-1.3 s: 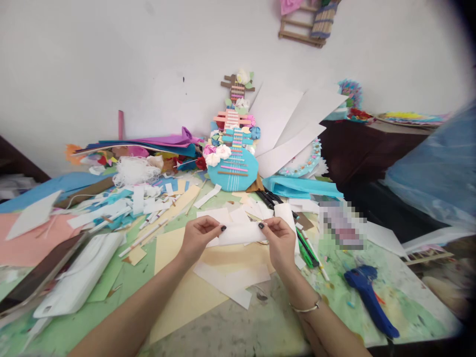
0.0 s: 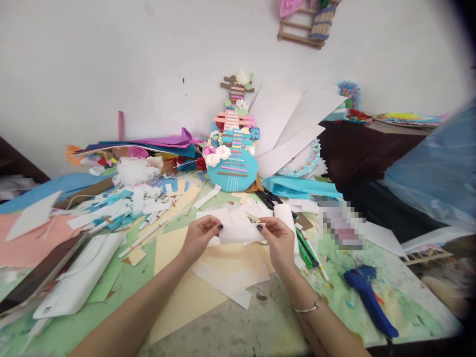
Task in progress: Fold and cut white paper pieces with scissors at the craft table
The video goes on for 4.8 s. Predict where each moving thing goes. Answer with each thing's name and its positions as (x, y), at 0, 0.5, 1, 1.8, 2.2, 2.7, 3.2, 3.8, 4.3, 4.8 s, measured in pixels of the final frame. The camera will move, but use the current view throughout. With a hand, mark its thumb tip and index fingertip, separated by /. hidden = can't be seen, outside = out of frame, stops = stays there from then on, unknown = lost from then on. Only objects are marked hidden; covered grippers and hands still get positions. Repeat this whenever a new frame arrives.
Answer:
folded white paper piece: (239, 233) (239, 239) (236, 256) (243, 239) (240, 239) (239, 242) (243, 246) (244, 249) stops
left hand: (223, 224)/(222, 227) (224, 230)/(226, 227) (239, 249)/(240, 250) (238, 237)/(239, 241) (237, 236)/(238, 240) (237, 237)/(236, 243) (241, 243)/(240, 250) (243, 246)/(238, 256) (243, 246)/(239, 256) (240, 240)/(241, 242)
right hand: (260, 226)/(261, 221) (260, 227)/(261, 220) (250, 235)/(250, 225) (242, 239)/(245, 221) (246, 237)/(252, 221) (247, 238)/(252, 221) (242, 240)/(240, 239) (250, 231)/(247, 234) (255, 226)/(253, 236) (247, 234)/(245, 246)

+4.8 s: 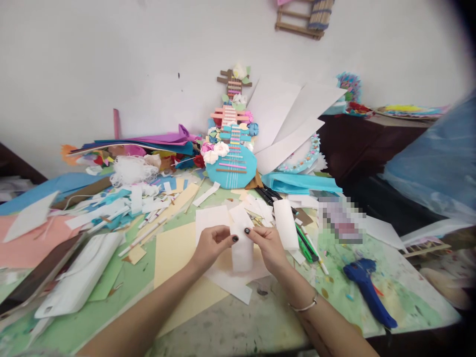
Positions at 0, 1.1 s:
folded white paper piece: (242, 247) (227, 248)
left hand: (240, 237)/(241, 238) (222, 221)/(224, 226)
right hand: (247, 230)/(245, 242) (232, 247)/(231, 253)

